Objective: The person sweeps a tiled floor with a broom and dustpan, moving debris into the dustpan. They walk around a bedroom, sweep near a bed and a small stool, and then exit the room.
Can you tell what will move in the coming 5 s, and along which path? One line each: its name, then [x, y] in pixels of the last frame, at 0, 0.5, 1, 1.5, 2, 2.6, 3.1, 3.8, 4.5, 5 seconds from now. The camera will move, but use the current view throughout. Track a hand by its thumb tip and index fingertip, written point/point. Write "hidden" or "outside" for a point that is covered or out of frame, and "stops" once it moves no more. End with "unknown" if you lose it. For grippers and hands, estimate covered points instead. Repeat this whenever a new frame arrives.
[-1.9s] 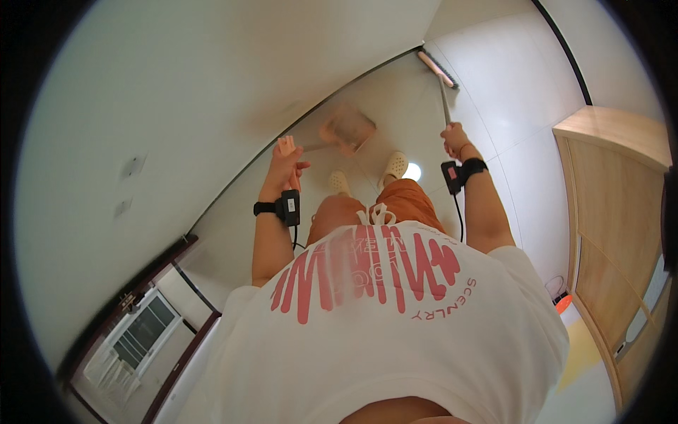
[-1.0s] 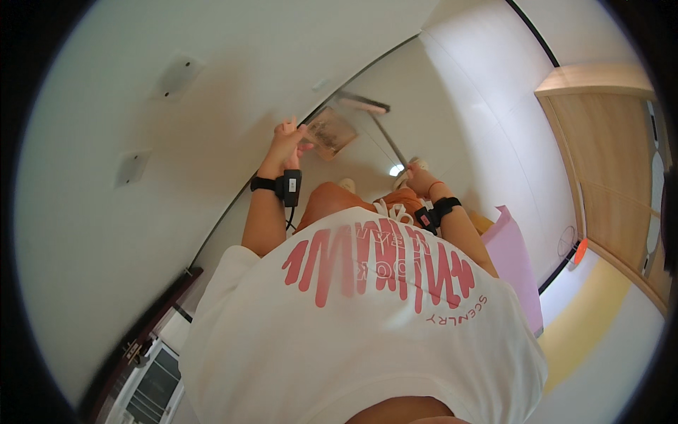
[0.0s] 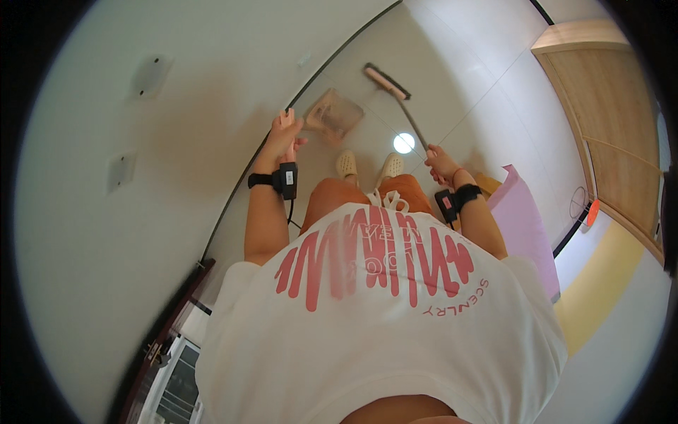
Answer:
pink broom with metal handle: [403, 107] [403, 106] [393, 133] [412, 134] [454, 142] [383, 150] [444, 212] [374, 178] [416, 235] [374, 234]
pink long-handled dustpan: [332, 117] [330, 115] [337, 122] [346, 116] [353, 111] [347, 125] [364, 148] [350, 152] [358, 191] [360, 205]
left hand: [302, 120]/[293, 119] [307, 130]/[297, 116] [310, 134]/[300, 110] [296, 123]/[294, 112] [294, 123]/[292, 108] [314, 134]/[316, 113] [325, 143]/[332, 118] [338, 154]/[342, 140] [336, 189]/[343, 177] [344, 193]/[348, 181]
right hand: [427, 161]/[427, 147] [442, 165]/[442, 159] [415, 192]/[417, 181] [426, 198]/[428, 187] [444, 171]/[445, 167] [401, 207]/[406, 197] [423, 229]/[421, 234] [381, 237]/[378, 241] [392, 243]/[388, 248] [367, 275]/[364, 278]

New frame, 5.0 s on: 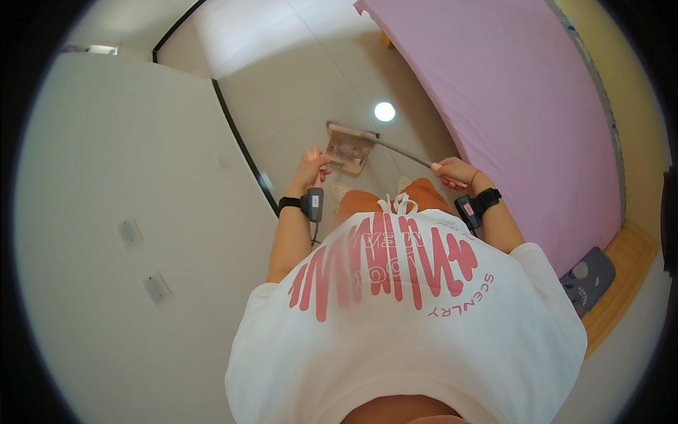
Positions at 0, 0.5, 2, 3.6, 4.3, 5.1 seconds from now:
pink broom with metal handle: [382, 143] [438, 113] [429, 136] [356, 156] [446, 248] [490, 380]
pink long-handled dustpan: [349, 149] [348, 166] [357, 156] [348, 228] [426, 306] [474, 406]
left hand: [326, 159]/[321, 154] [328, 204]/[320, 197] [343, 173]/[337, 164] [338, 254]/[330, 245] [426, 325]/[419, 322] [471, 411]/[468, 409]
right hand: [434, 169]/[439, 176] [438, 146]/[440, 154] [442, 166]/[448, 168] [432, 177]/[441, 181] [476, 259]/[471, 250] [497, 379]/[496, 375]

